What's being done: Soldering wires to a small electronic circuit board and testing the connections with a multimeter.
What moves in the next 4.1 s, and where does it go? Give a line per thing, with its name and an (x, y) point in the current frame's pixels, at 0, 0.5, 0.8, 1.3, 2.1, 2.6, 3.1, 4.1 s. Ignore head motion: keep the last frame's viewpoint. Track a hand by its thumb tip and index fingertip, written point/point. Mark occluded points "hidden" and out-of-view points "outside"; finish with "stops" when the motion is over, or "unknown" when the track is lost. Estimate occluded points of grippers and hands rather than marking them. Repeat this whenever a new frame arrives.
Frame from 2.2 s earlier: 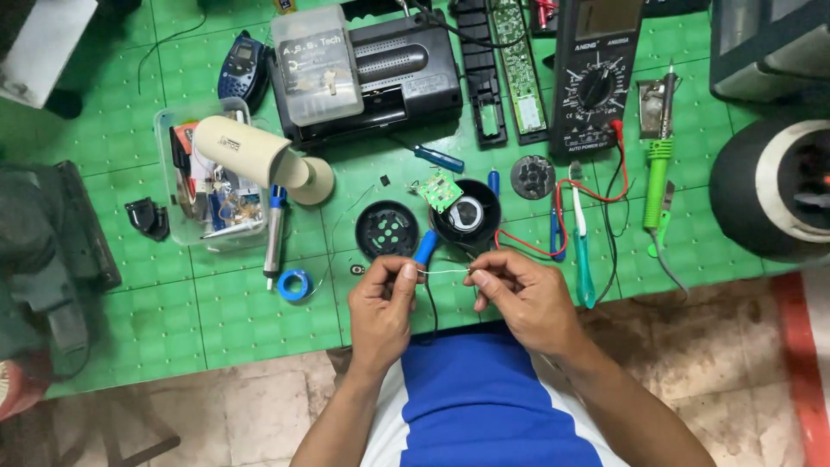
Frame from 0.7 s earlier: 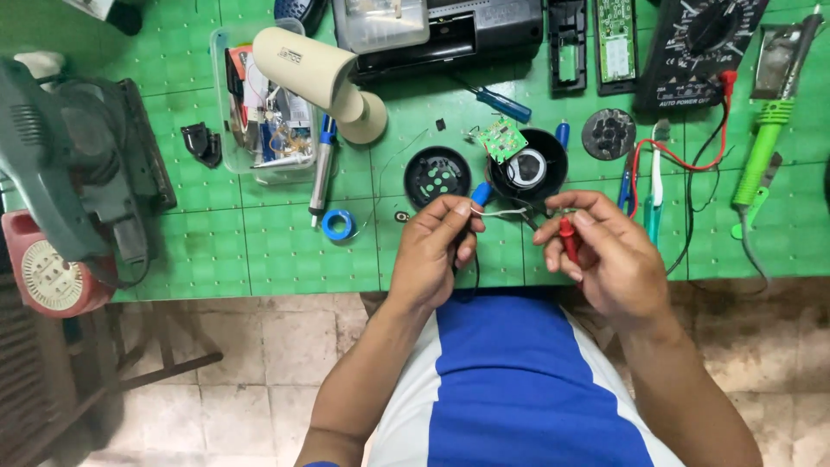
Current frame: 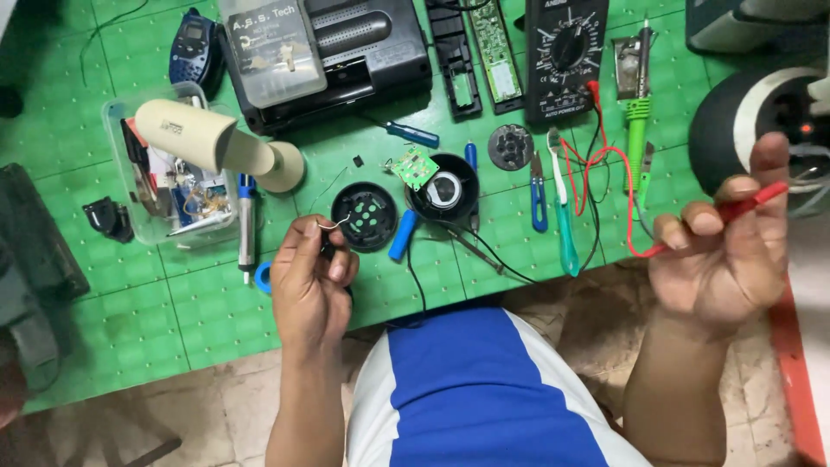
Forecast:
short white wire: (333, 224) (351, 224) (361, 226) (375, 234) (454, 242) (465, 261) (435, 225) (451, 209)
red multimeter probe: (739, 206) (784, 226) (814, 250) (783, 239) (498, 238) (471, 236) (501, 228) (489, 214)
black multimeter probe: (328, 250) (340, 249) (350, 247) (360, 257) hidden hidden hidden hidden
left hand: (314, 224)/(324, 230) (327, 221)/(339, 227) (338, 224)/(351, 230) (351, 228)/(365, 235) (423, 231)/(435, 235) (436, 234)/(445, 242) (395, 217)/(409, 219) (412, 207)/(425, 205)
right hand: (744, 219)/(777, 148) (815, 232)/outside outside (800, 242)/(805, 178) (493, 237)/(486, 231) (477, 242)/(467, 224) (510, 233)/(498, 219) (498, 210)/(480, 198)

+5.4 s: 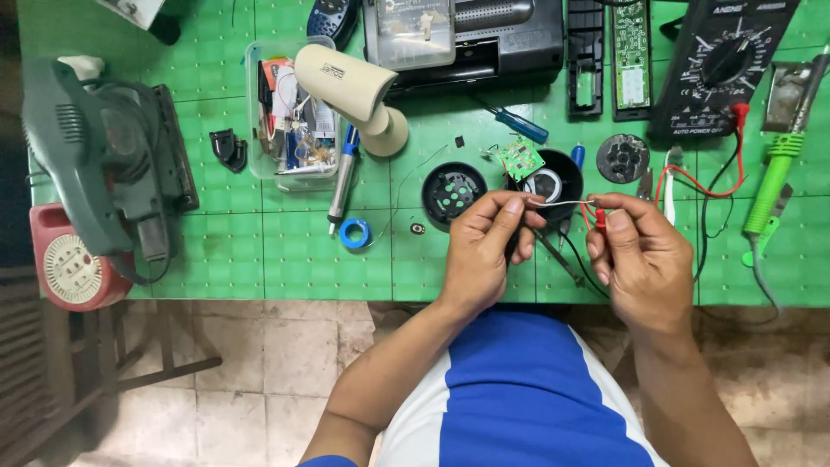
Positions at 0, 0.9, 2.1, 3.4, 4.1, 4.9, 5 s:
short white wire: (560, 202) (558, 212) (571, 216) (559, 233) (569, 216) (577, 217) (579, 218)
red multimeter probe: (600, 223) (604, 230) (606, 214) (606, 241) (630, 215) stops
left hand: (518, 200)/(537, 203) (524, 204)/(536, 199) (535, 215)/(548, 221) (537, 218)/(547, 221) (538, 212)/(545, 219) (553, 220)/(570, 209) (556, 220)/(570, 210)
right hand: (613, 211)/(597, 202) (616, 220)/(597, 212) (618, 212)/(603, 197) (579, 231)/(581, 225) (605, 208)/(591, 213) (612, 207)/(600, 212) (612, 207)/(602, 211)

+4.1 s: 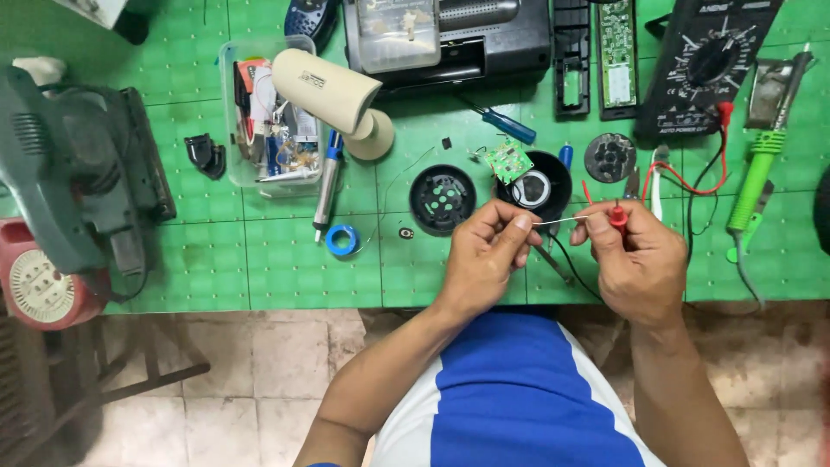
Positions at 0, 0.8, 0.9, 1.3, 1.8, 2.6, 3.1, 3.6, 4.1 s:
short white wire: (559, 221) (566, 222) (568, 223) (573, 224) (567, 211) (578, 211) (597, 211) (566, 215) (597, 186)
red multimeter probe: (619, 218) (623, 221) (623, 220) (632, 225) (617, 228) (640, 234) (654, 238) (624, 245) (633, 228)
left hand: (528, 217)/(535, 224) (542, 225)/(559, 213) (546, 226)/(560, 214) (548, 227)/(565, 221) (534, 214)/(557, 208) (554, 209)/(573, 200) (561, 213)/(577, 205) (552, 212)/(566, 206) (460, 167)/(443, 118)
right hand: (594, 212)/(580, 217) (601, 211)/(589, 215) (601, 211)/(591, 215) (608, 217)/(599, 218) (628, 224)/(607, 190) (611, 217)/(607, 203) (626, 218)/(632, 202) (578, 215)/(583, 213) (596, 200)/(595, 202)

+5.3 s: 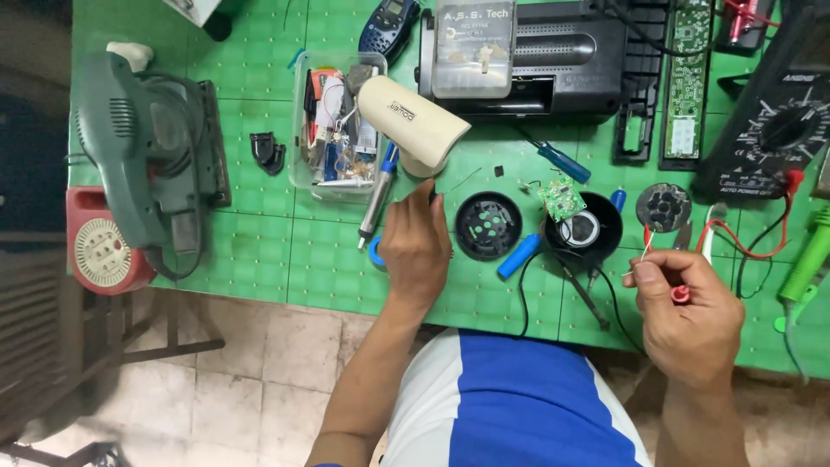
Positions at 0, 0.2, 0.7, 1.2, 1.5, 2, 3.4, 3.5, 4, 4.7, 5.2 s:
short white wire: (645, 253) (642, 248) (642, 248) (598, 255) (599, 265) hidden hidden hidden hidden hidden hidden
red multimeter probe: (680, 294) (677, 292) (677, 293) (641, 297) (641, 304) (673, 311) (704, 300) (702, 301) (694, 298) (694, 300) (688, 300)
black multimeter probe: (432, 195) (429, 193) (427, 196) (425, 222) stops
left hand: (439, 198)/(431, 184) (437, 195)/(428, 185) (429, 197)/(421, 186) (589, 270)/(592, 257) (594, 279)/(591, 274) (511, 271)/(513, 272) (316, 122)/(317, 111) (312, 125)/(312, 113) (328, 134)/(325, 135) (300, 115)/(288, 97) (375, 122)/(340, 106)
right hand: (644, 263)/(643, 261) (643, 261)/(640, 259) (641, 260)/(641, 259) (606, 271)/(602, 273) (606, 281)/(602, 279) (633, 287)/(628, 283) (661, 268)/(653, 266) (656, 272)/(651, 267) (650, 268)/(648, 264) (651, 272)/(647, 266) (645, 269)/(642, 268)

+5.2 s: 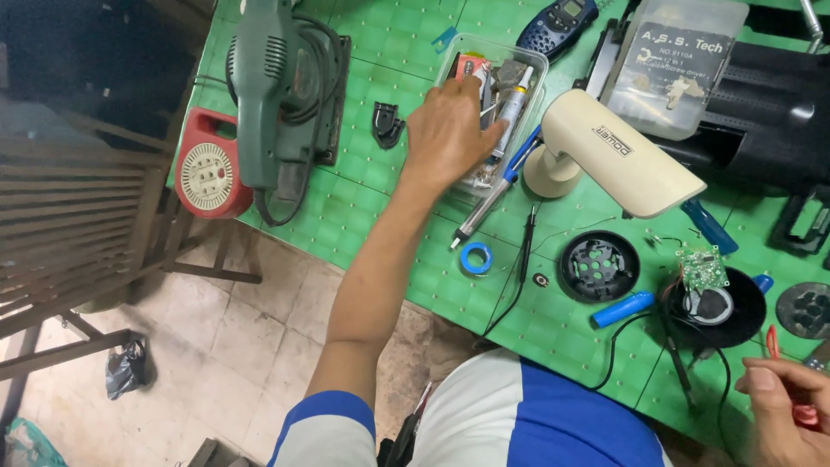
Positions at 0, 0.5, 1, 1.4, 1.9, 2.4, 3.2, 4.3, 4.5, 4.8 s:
red multimeter probe: (804, 415) (806, 417) (804, 413) (799, 413) (803, 417) (801, 415) (800, 413) (792, 409) (784, 403) (784, 404)
silver and yellow glue tube: (511, 113) (495, 92) (469, 80) hidden hidden hidden (485, 87) (469, 104) (469, 104) (485, 100)
translucent blue strip: hidden hidden (481, 116) (481, 116) (481, 116) (481, 116) (481, 116) (473, 93) (486, 100) (486, 100)
left hand: (505, 123)/(474, 96) (470, 114)/(460, 116) (469, 105)/(454, 135) (516, 135)/(481, 60) (477, 122)/(475, 47) (450, 130)/(481, 58) (468, 133)/(483, 73) (442, 89)/(453, 82) (440, 119)/(445, 117) (459, 124)/(482, 106)
right hand: (760, 364)/(752, 361) (758, 365)/(755, 359) (758, 362)/(753, 357) (752, 361)/(749, 355) (759, 365)/(754, 360) (754, 360)/(753, 359) (752, 361)/(753, 356) (745, 357)/(746, 353) (739, 354)/(737, 354) (740, 354)/(741, 350)

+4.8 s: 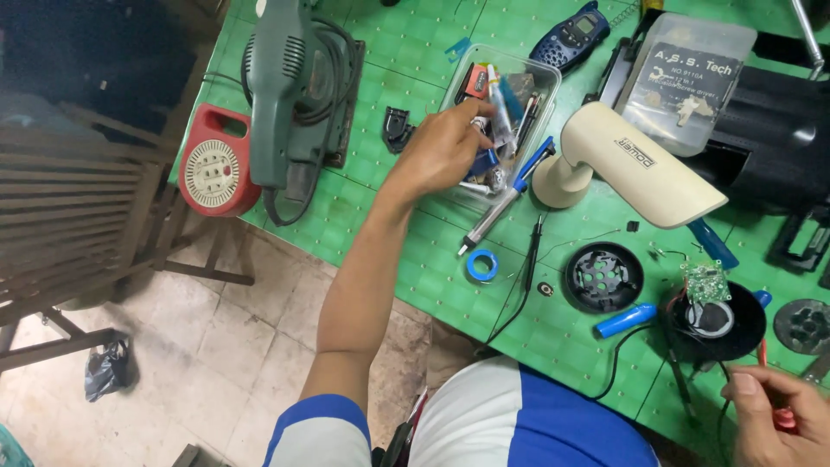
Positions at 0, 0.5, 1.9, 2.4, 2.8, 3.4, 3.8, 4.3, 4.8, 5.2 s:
red multimeter probe: (783, 419) (778, 419) (770, 410) (767, 408) (768, 411) (772, 414) (794, 410) (792, 410) (799, 419) (799, 424)
silver and yellow glue tube: (501, 109) (496, 101) (496, 101) (500, 102) (493, 85) (477, 89) (478, 107) stops
left hand: (474, 132)/(496, 115) (455, 116)/(462, 91) (457, 132)/(481, 70) (465, 132)/(484, 61) (514, 136)/(514, 91) (461, 114)/(502, 84) (472, 119)/(482, 96) (534, 6)/outside outside outside
right hand: (741, 368)/(741, 364) (739, 369)/(737, 366) (727, 364)/(724, 364) (727, 362)/(723, 361) (728, 362)/(725, 360) (730, 365)/(727, 363) (753, 372)/(757, 365) (747, 368)/(750, 364) (759, 370)/(756, 368) (761, 377)/(761, 372)

